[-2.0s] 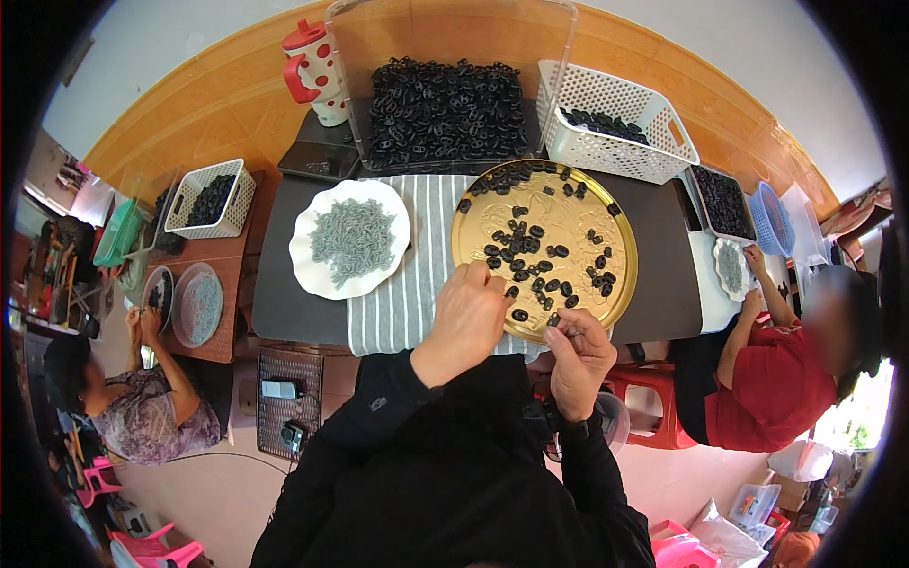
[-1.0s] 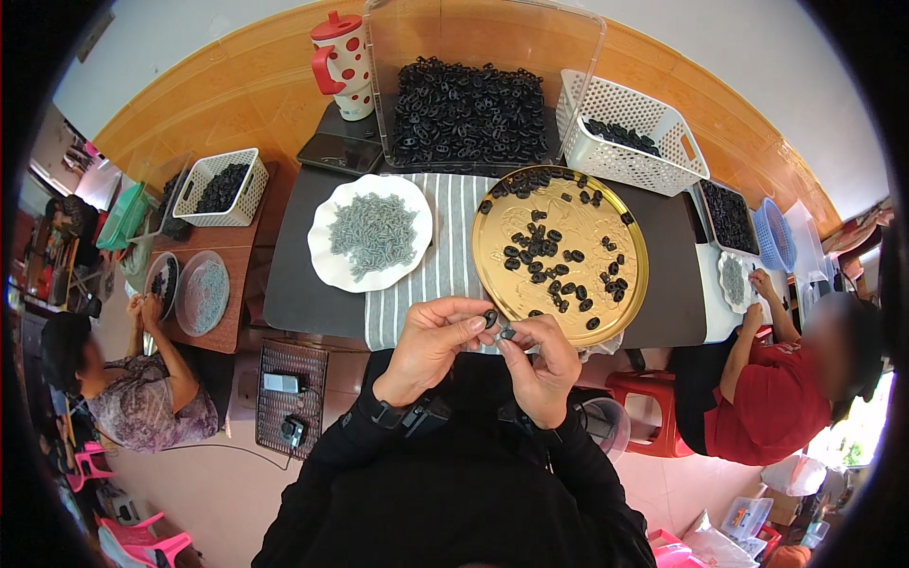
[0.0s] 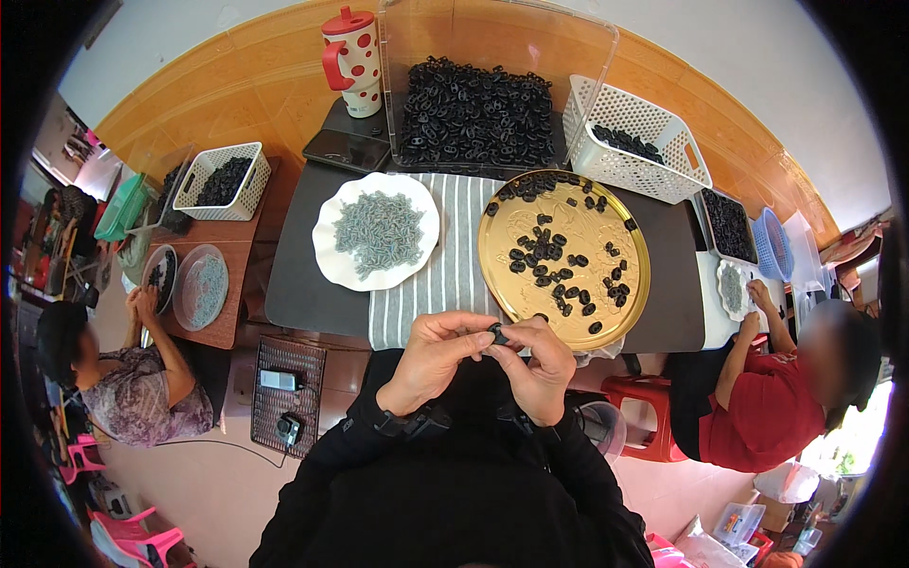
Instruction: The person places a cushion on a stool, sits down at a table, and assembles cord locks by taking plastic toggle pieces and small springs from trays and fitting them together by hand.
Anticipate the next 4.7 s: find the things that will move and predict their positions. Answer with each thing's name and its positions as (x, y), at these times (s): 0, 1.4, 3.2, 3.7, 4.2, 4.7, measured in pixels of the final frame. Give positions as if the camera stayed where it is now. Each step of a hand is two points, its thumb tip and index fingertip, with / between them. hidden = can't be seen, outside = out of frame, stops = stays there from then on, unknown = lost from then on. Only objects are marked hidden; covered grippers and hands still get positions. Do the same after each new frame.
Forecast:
left hand: (485, 336)/(494, 319) (495, 355)/(497, 330) (495, 356)/(503, 330) (465, 343)/(468, 318) (457, 337)/(461, 319) (449, 334)/(451, 320)
right hand: (495, 345)/(506, 329) (507, 345)/(519, 344) (518, 343)/(517, 332) (621, 177)/(616, 167) (557, 259)/(554, 251) (537, 263)/(540, 251)

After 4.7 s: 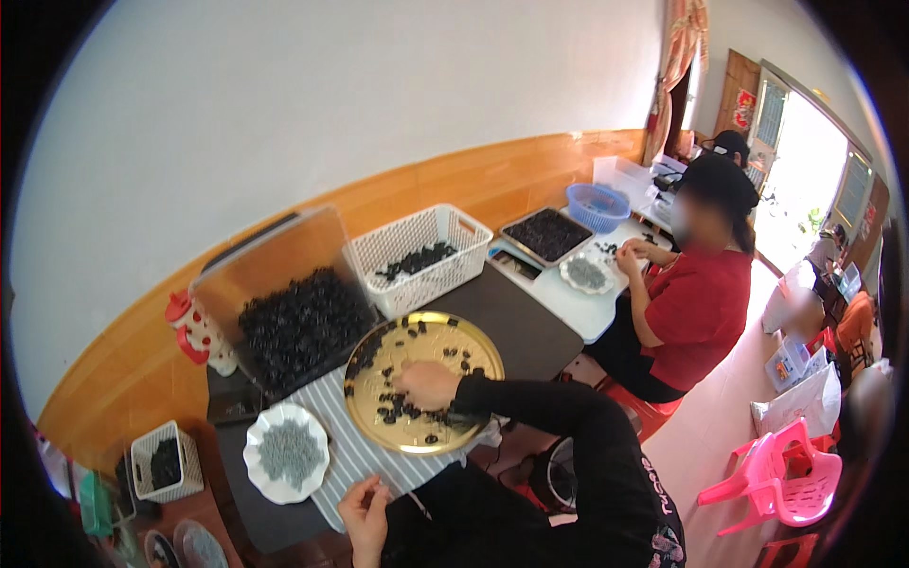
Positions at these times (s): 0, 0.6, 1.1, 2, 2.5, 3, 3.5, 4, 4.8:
left hand: (382, 491)/(377, 481) (385, 484)/(380, 474) (392, 491)/(388, 481) (404, 489)/(399, 476) (407, 474)/(402, 463) (391, 426)/(387, 415) (373, 411)/(372, 403) (367, 417)/(374, 406) (378, 435)/(375, 430)
right hand: (410, 401)/(405, 391) (411, 396)/(411, 388) (420, 405)/(421, 399) (432, 397)/(427, 392) (433, 397)/(428, 395) (441, 412)/(441, 410) (455, 430)/(451, 427) (458, 437)/(450, 431) (547, 468)/(541, 472)

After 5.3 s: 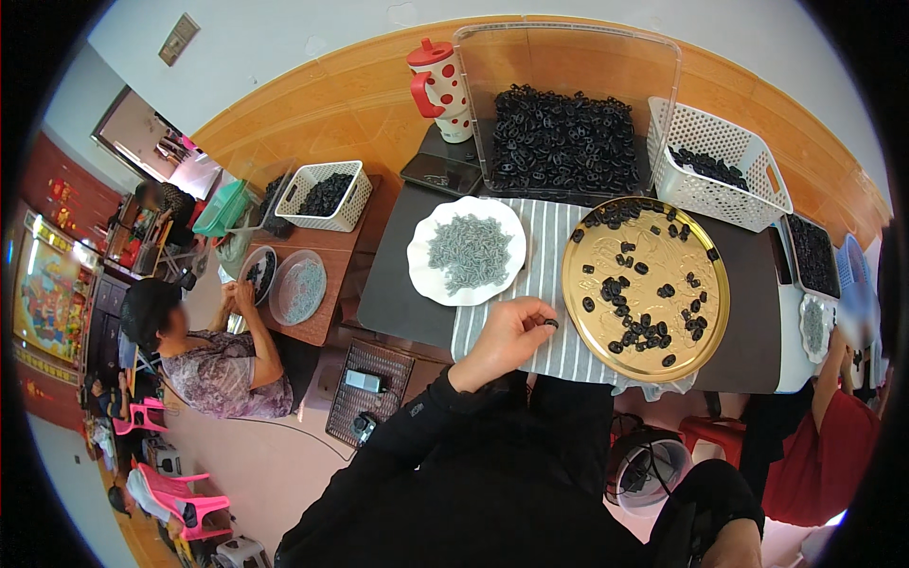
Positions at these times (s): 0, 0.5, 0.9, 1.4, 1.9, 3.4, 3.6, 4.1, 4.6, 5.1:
black cord lock plunger: hidden hidden hidden (608, 396) (563, 383) hidden hidden (568, 357) (564, 361) (562, 365)
left hand: (551, 329)/(553, 317) (506, 301)/(506, 291) (482, 282)/(480, 277) (467, 283)/(470, 281) (530, 331)/(540, 316) (523, 333)/(531, 323) (542, 344)/(548, 338) (548, 356)/(554, 353) (552, 363)/(557, 353) (552, 367)/(557, 355)

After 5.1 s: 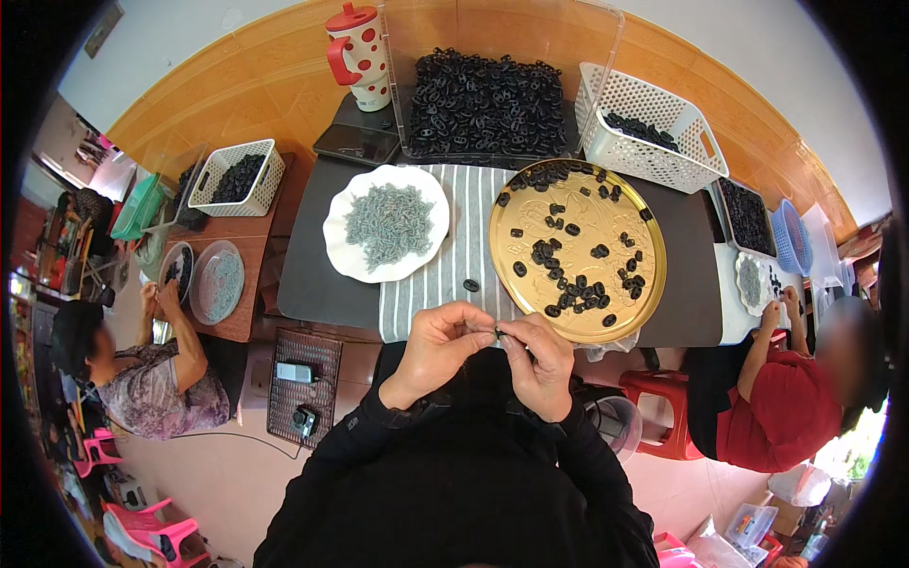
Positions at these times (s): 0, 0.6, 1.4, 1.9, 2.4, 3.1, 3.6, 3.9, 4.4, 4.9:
black oval cord lock housing: (470, 285) (470, 285) (470, 285) (470, 285) (488, 300) (493, 316) (496, 322) (498, 329) stops
black cord lock plunger: (500, 334) (502, 331) (516, 327) (524, 325) (511, 323) (502, 323) hidden hidden hidden hidden
left hand: (490, 337)/(493, 324) (496, 342)/(502, 318) (494, 349)/(491, 348) (459, 292)/(466, 275) (480, 307)/(488, 291) (485, 323)/(495, 306) (498, 341)/(505, 310) (498, 347)/(505, 316) stops
right hand: (509, 335)/(504, 325) (511, 332)/(507, 325) (511, 341)/(504, 339) (530, 331)/(529, 317) (510, 329)/(514, 316) (502, 328)/(507, 316) (508, 331)/(509, 322) (508, 337)/(512, 328) stops

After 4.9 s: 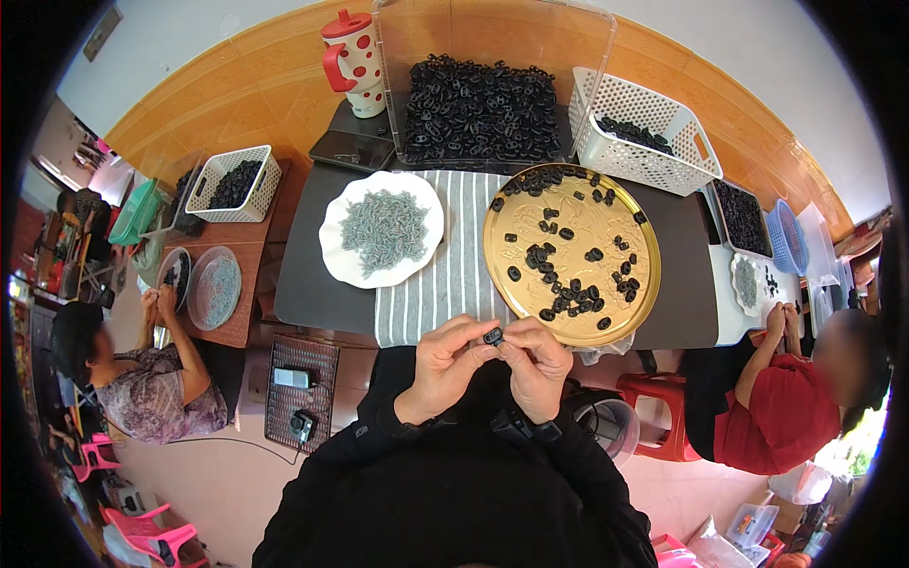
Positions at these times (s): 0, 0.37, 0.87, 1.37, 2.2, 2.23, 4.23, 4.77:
black oval cord lock housing: (493, 337) (493, 340) (494, 345) (496, 344) (497, 358) (497, 358) hidden hidden
left hand: (493, 351)/(499, 323) (493, 351)/(499, 325) (493, 353)/(500, 329) (494, 355)/(503, 328) (498, 369)/(509, 344) (498, 369)/(508, 344) (441, 333)/(439, 318) (442, 305)/(440, 298)
right hand: (503, 343)/(506, 336) (500, 346)/(502, 335) (500, 351)/(503, 341) (500, 351)/(506, 344) (500, 369)/(508, 359) (500, 368)/(507, 359) (553, 212)/(557, 207) (528, 300)/(524, 292)

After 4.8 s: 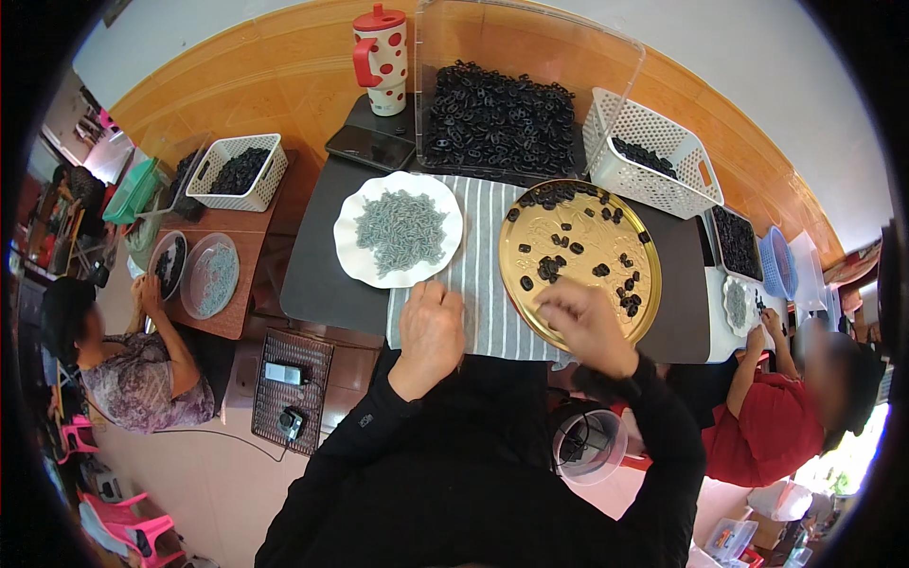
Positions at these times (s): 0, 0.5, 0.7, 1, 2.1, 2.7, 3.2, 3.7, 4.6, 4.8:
black cord lock plunger: (537, 307) (499, 313) (497, 310) (496, 306) (488, 304) (499, 315) (505, 330) (499, 338) (505, 342) (511, 338)
small metal spring: hidden hidden hidden hidden hidden (482, 314) (491, 325) (492, 335) (500, 341) hidden
left hand: (457, 309)/(455, 301) (482, 305)/(481, 304) (488, 309)/(489, 308) (487, 307)/(488, 308) (478, 311)/(482, 304) (472, 313)/(481, 317) (483, 322)/(491, 329) (485, 334)/(491, 342) (494, 345)/(496, 343) (508, 353)/(514, 343)
right hand: (545, 310)/(541, 302) (502, 319)/(501, 313) (501, 315)/(498, 308) (500, 311)/(497, 307) (490, 313)/(487, 315) (504, 317)/(501, 310) (514, 327)/(507, 322) (505, 338)/(514, 313) (513, 339)/(520, 328) (519, 336)/(521, 326)

